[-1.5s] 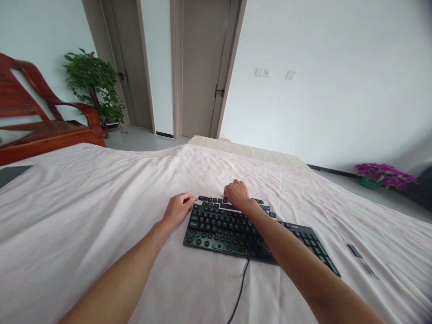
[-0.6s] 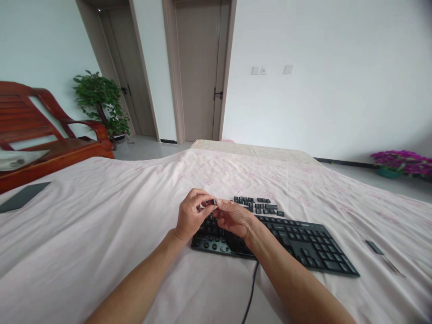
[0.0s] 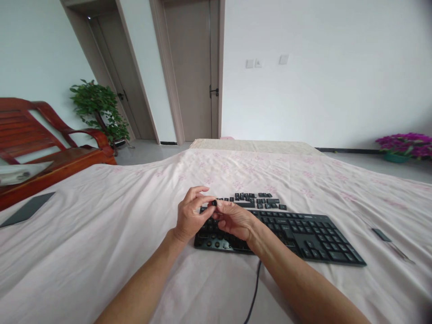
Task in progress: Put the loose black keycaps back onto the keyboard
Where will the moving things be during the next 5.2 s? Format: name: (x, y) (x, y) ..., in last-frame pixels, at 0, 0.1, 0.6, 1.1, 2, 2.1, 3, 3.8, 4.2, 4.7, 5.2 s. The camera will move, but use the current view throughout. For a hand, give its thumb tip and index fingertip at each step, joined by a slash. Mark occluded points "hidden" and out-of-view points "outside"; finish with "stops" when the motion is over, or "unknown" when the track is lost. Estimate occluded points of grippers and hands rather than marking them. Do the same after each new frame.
small black keycap: (214, 203) (214, 204) (215, 202) (218, 204) (219, 207) (219, 207) (216, 204) (229, 211) hidden hidden hidden
left hand: (210, 204)/(214, 199) (211, 203)/(215, 200) (212, 203)/(215, 199) (215, 206)/(219, 200) (219, 209)/(225, 203) (219, 209)/(225, 204) (215, 205)/(218, 200) (205, 200)/(207, 194) (200, 201)/(204, 205) (202, 204)/(205, 208) (203, 204)/(205, 209)
right hand: (214, 205)/(213, 203) (215, 205)/(213, 203) (216, 203)/(212, 204) (217, 205)/(214, 205) (215, 210)/(211, 208) (215, 210)/(213, 208) (218, 205)/(218, 206) (231, 215)/(230, 212) (230, 228)/(227, 228) (227, 230)/(227, 234) (227, 229)/(228, 234)

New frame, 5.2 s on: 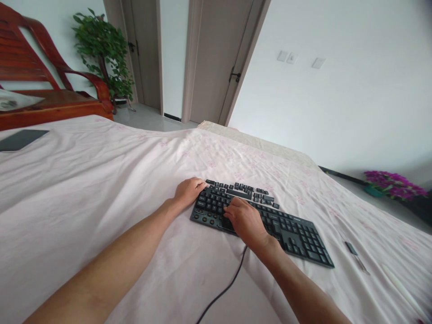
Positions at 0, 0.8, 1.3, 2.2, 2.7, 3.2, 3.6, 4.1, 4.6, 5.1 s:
small black keycap: hidden hidden hidden hidden hidden hidden (226, 179) (228, 187) stops
left hand: (207, 183)/(207, 188) (207, 184)/(207, 188) (206, 184)/(207, 187) (205, 181)/(206, 186) (205, 181)/(206, 186) (205, 180)/(206, 185) (220, 183)/(220, 173) (225, 187)/(229, 183) stops
right hand: (227, 211)/(225, 216) (227, 213)/(228, 219) (231, 222)/(224, 218) (244, 183)/(239, 184) (240, 181)/(236, 183) (237, 182)/(233, 180) (228, 180)/(225, 175) (229, 188)/(226, 182) stops

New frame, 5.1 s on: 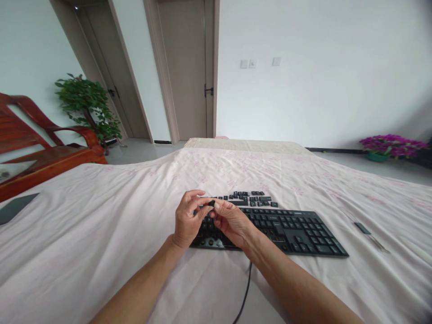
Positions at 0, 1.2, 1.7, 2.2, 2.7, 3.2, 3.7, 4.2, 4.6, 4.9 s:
small black keycap: (212, 204) (214, 207) (230, 207) hidden hidden hidden hidden hidden hidden hidden
left hand: (209, 205)/(211, 201) (211, 208)/(214, 204) (193, 197)/(198, 194) (194, 202)/(198, 206) stops

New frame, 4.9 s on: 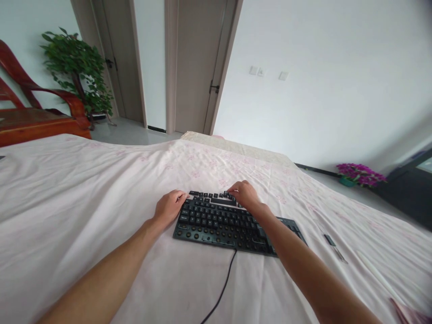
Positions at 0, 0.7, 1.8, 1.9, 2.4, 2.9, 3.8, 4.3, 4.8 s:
small black keycap: hidden hidden (208, 198) (208, 199) (209, 201) (230, 215) hidden hidden hidden
left hand: (186, 195)/(189, 198) (186, 194)/(189, 198) (205, 200)/(208, 195) (205, 200)/(208, 195) (206, 202)/(210, 197) (185, 191)/(188, 190) (186, 196)/(188, 199) stops
right hand: (233, 192)/(228, 192) (225, 190)/(223, 191) (211, 198)/(209, 198) (211, 198)/(209, 198) (212, 201)/(210, 200) (231, 216)/(230, 214) (222, 227)/(219, 229) stops

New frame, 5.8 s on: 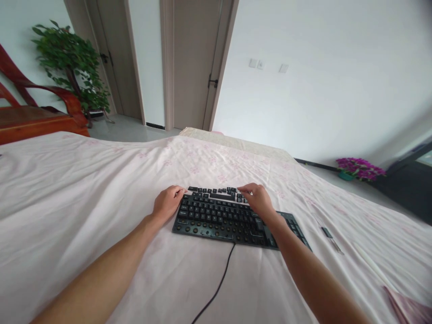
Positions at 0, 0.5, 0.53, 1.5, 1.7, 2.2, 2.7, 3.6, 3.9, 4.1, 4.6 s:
small black keycap: hidden hidden hidden hidden (208, 200) (207, 202) (208, 204) (212, 206) (236, 206) (233, 216) hidden
left hand: (183, 190)/(187, 192) (183, 190)/(187, 193) (183, 190)/(187, 192) (205, 200)/(205, 190) (208, 203)/(209, 196) (205, 203)/(209, 197) (204, 202)/(209, 199) (208, 206)/(212, 200) (192, 188)/(195, 185) (184, 187)/(187, 188) (185, 191)/(187, 194)
right hand: (244, 191)/(238, 189) (229, 186)/(230, 187) (228, 186)/(230, 187) (214, 190)/(214, 197) (211, 196)/(210, 204) (209, 201)/(208, 204) (209, 203)/(207, 207) (216, 205)/(214, 208) (235, 208)/(235, 205) (236, 217)/(233, 215) (229, 219)/(226, 219)

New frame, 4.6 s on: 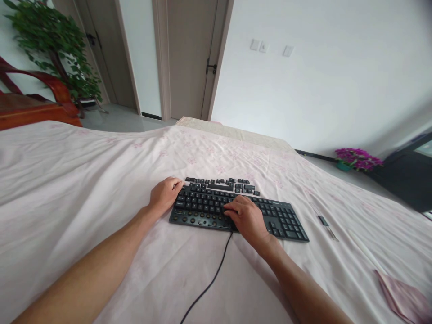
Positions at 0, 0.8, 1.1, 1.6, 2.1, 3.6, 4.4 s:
left hand: (182, 182)/(184, 186) (182, 183)/(184, 186) (182, 183)/(184, 187) (182, 183)/(184, 186) (181, 182)/(183, 185) (204, 191)/(205, 185) (201, 192)/(208, 189)
right hand: (227, 210)/(223, 209) (227, 211)/(227, 219) (227, 212)/(227, 219) (232, 218)/(223, 217) (243, 179)/(239, 177) (206, 187)/(205, 189) (208, 193)/(207, 196)

